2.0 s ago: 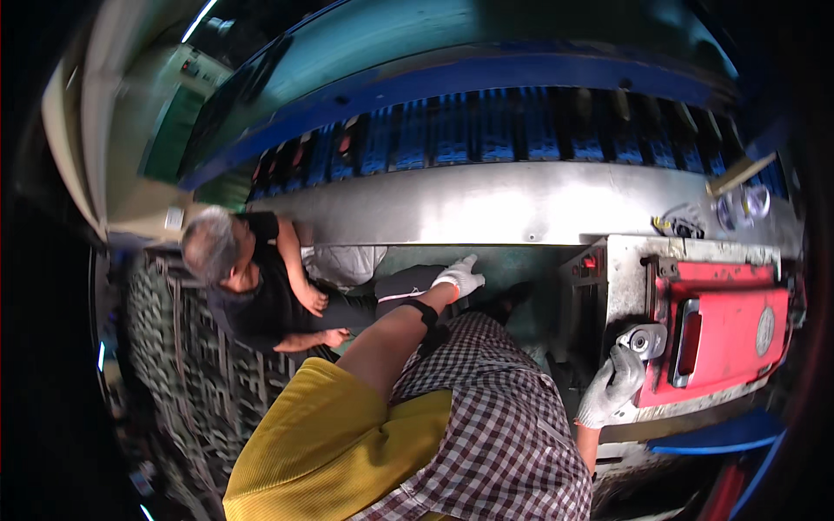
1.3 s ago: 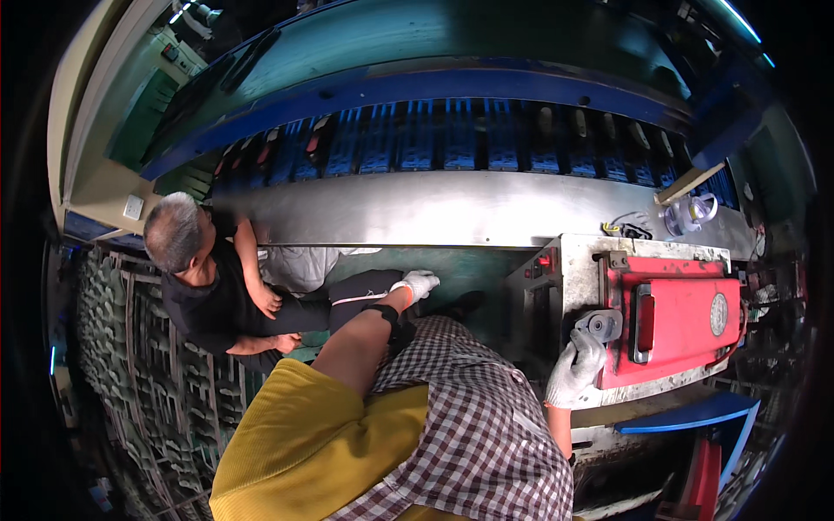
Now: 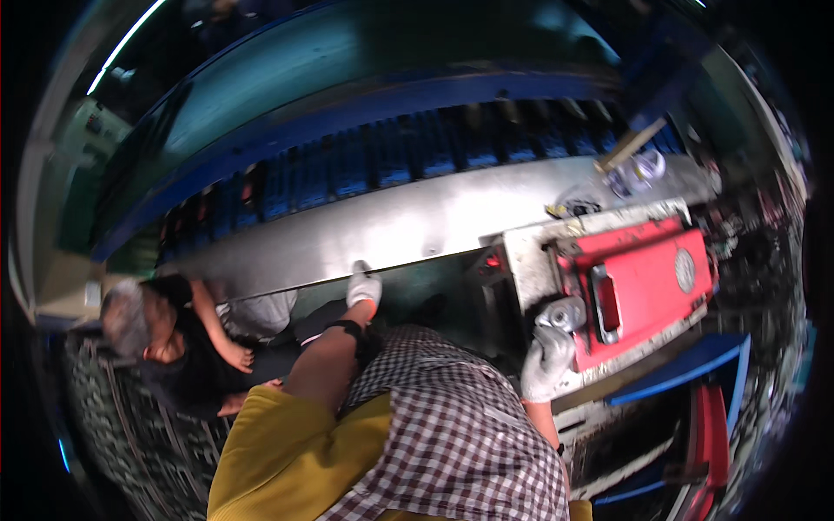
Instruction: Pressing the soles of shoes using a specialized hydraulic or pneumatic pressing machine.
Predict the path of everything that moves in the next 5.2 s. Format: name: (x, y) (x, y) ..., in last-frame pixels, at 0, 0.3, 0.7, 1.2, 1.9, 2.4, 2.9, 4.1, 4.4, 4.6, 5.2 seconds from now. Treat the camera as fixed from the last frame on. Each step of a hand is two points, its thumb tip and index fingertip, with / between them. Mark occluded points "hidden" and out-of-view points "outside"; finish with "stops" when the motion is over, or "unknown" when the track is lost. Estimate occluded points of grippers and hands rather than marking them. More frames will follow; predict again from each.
red press lid: (708, 436) (708, 436) (708, 436) (708, 436) (708, 436) (708, 436) (708, 436) (708, 436) (685, 492) (671, 485) (642, 434)
black shoe on a last: hidden hidden hidden hidden hidden (295, 147) (365, 200) (624, 427) (617, 435) (616, 435) hidden
left hand: (373, 276)/(366, 269) (381, 288)/(363, 270) (385, 288)/(370, 286) (379, 295)/(369, 289) (312, 149)/(321, 161) (293, 131)/(302, 140) (344, 202)/(369, 209) (709, 471)/(743, 436) (707, 496)/(721, 481) (696, 498)/(707, 477) (574, 460)/(591, 458)
right hand: (538, 342)/(538, 332) (536, 341)/(536, 331) (536, 344)/(538, 332) (536, 346)/(537, 336) (535, 375)/(539, 357) (536, 390)/(535, 379) (529, 374)/(533, 356) (612, 424)/(633, 429) (614, 436)/(628, 439) (579, 481)/(582, 478) (535, 476)/(531, 456)

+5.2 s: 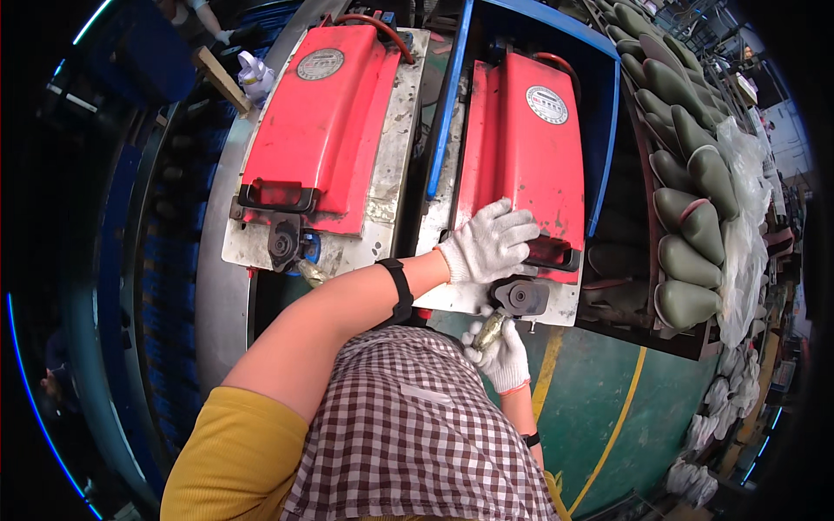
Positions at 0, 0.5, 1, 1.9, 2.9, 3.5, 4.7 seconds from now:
brass-handled locking lever: (502, 317) (539, 312) (509, 303) stops
left hand: (510, 271)/(517, 250) (508, 269)/(522, 248) (307, 212)/(298, 204) (326, 214)/(333, 204) (319, 220)/(323, 211) stops
right hand: (515, 319)/(488, 312) (568, 316)/(562, 311) (370, 260)/(371, 254) (328, 260)/(326, 250) (317, 268)/(323, 262) (310, 275)/(317, 267) (308, 276)/(315, 270)

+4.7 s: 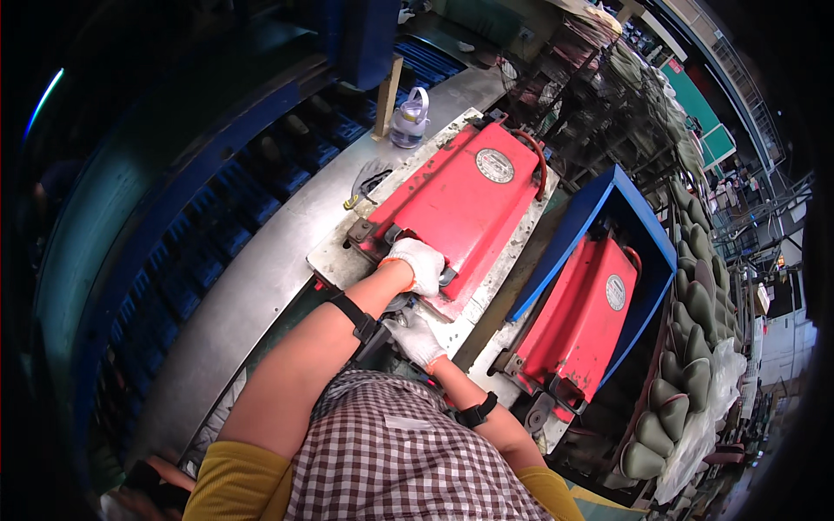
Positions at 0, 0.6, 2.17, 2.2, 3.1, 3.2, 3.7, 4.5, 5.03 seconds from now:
right hand: (382, 322)/(386, 319) (383, 322)/(387, 320) (386, 319)/(391, 317) (386, 319)/(390, 317) (383, 321)/(389, 321) (383, 321)/(389, 321) (386, 319)/(390, 319) (406, 315)/(405, 307) (408, 312)/(408, 307)

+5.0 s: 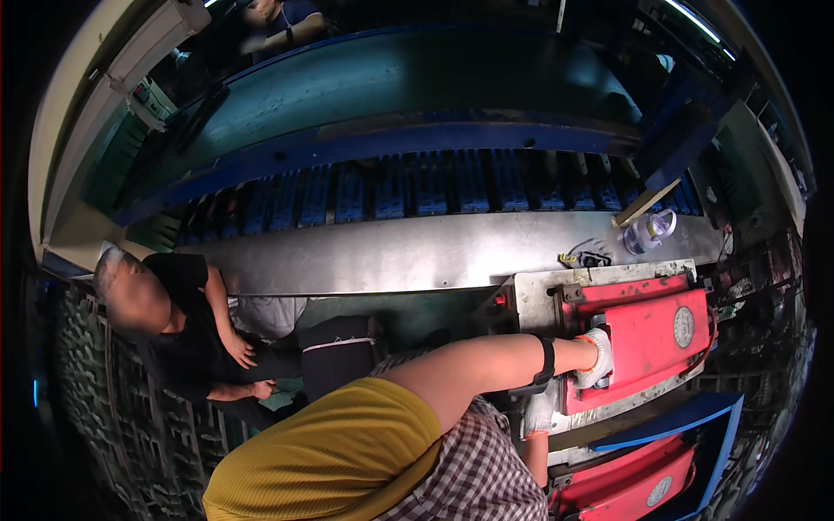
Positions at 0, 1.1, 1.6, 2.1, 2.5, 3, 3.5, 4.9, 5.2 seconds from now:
red press lid: (648, 339) (648, 339) (648, 339) (648, 339) (648, 339) (644, 334) (660, 340) (715, 331) (715, 331)
brass-handled locking lever: hidden hidden hidden hidden hidden (517, 374) (536, 367) (527, 347) (527, 347)
black shoe on a last: hidden hidden hidden hidden hidden hidden hidden (561, 276) (498, 237)
left hand: (577, 374)/(582, 373) (577, 375)/(581, 373) (578, 375)/(582, 372) (574, 379)/(581, 373) (576, 377)/(581, 374) (571, 372)/(571, 362) (601, 372)/(608, 366) (543, 257)/(564, 276) (491, 222)/(499, 230)
right hand: (535, 376)/(537, 372) (534, 375)/(536, 370) (537, 377)/(539, 371) (531, 377)/(534, 371) (530, 377)/(532, 370) (494, 358)/(472, 368) (521, 364)/(506, 365) (551, 305)/(580, 290) (556, 326)/(573, 314)

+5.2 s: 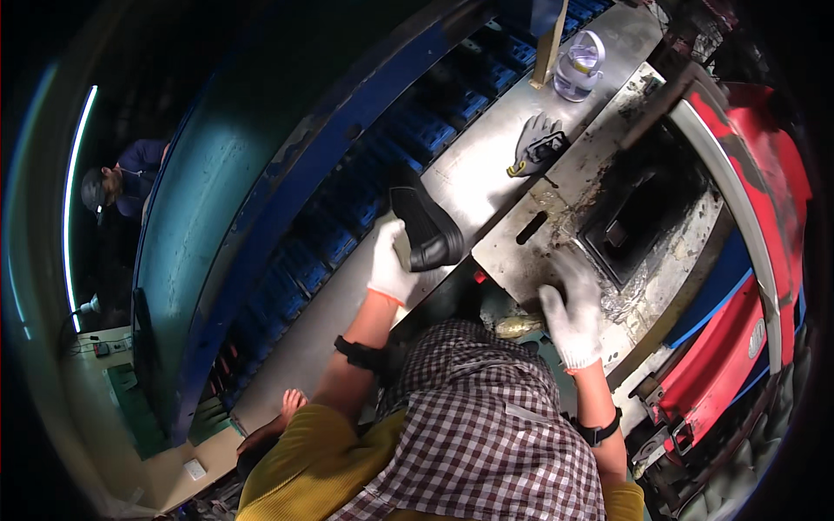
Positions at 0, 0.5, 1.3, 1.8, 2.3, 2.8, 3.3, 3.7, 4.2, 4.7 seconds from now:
red press lid: (756, 189) (756, 189) (756, 189) (756, 189) (756, 189) (756, 189) (763, 213) (699, 214) (656, 197) (653, 203)
brass-handled locking lever: (526, 324) (526, 324) (526, 324) (526, 324) (526, 324) (526, 324) (526, 324) (526, 324) (537, 321) (566, 341)
black shoe on a last: hidden hidden hidden (302, 233) (532, 221) (638, 210) (639, 213) hidden hidden hidden
left hand: (401, 219)/(418, 214) (381, 139)/(377, 147) (269, 215)/(283, 214) (293, 236)/(305, 230) (477, 254)/(520, 240) (553, 223)/(572, 165) unknown
right hand: (545, 288)/(556, 257) (558, 314)/(566, 293) (564, 312)/(569, 293) (561, 310)/(566, 293) (522, 283)/(571, 236) (609, 213)/(642, 193) (633, 243)/(659, 236) (561, 358)/(561, 348) (526, 310)/(498, 296) (576, 361)/(556, 357)

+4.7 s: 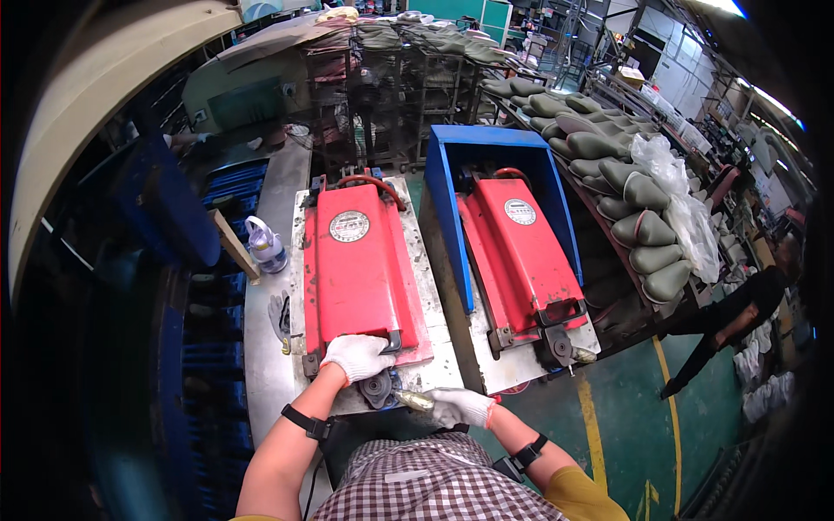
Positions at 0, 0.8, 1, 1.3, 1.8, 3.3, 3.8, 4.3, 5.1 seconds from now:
red press lid: (521, 254) (521, 254) (521, 254) (521, 254) (521, 254) (521, 254) (521, 254) (521, 254) (564, 226)
left hand: (393, 360)/(380, 356) (399, 362)/(372, 355) (403, 363)/(373, 355) (404, 362)/(373, 355) (403, 363)/(375, 354) (397, 364)/(378, 354) (404, 364)/(373, 360) (491, 341)/(493, 311) (589, 252)/(593, 236)
right hand: (434, 393)/(423, 407) (567, 333)/(571, 339) (567, 331)/(571, 335) (568, 330)/(571, 334) (569, 333)/(571, 336) (570, 331)/(571, 335) (568, 330)/(571, 334) (570, 349)/(569, 360) (516, 299)/(535, 274)

